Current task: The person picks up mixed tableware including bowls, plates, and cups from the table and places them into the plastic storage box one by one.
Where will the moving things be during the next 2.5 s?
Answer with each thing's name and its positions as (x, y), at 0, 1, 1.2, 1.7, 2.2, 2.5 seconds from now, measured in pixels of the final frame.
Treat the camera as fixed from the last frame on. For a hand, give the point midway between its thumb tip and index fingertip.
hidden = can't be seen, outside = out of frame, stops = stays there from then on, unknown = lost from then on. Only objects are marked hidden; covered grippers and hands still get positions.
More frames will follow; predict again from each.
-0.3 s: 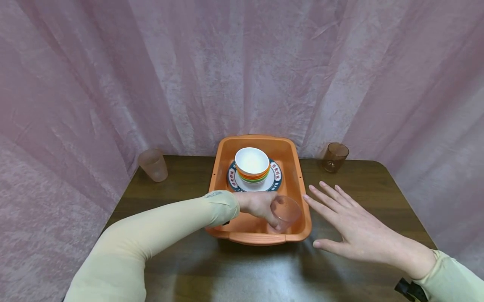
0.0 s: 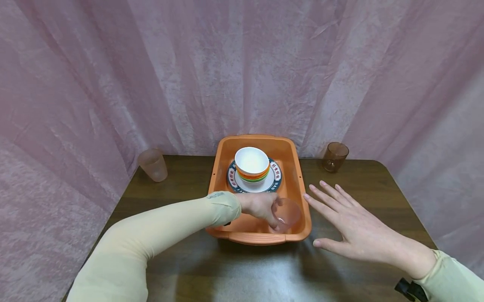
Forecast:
left hand: (279, 216) (272, 209) (270, 196) (267, 187) unknown

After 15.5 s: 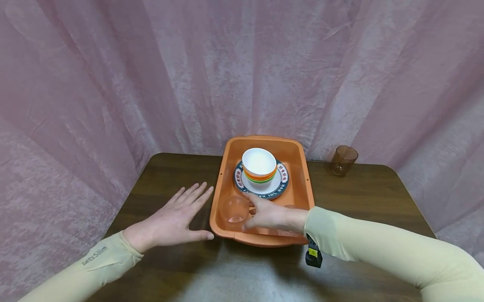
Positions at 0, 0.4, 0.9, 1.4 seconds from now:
left hand: (211, 209) (215, 204) (220, 191) unknown
right hand: (239, 208) (244, 198) (264, 192) unknown

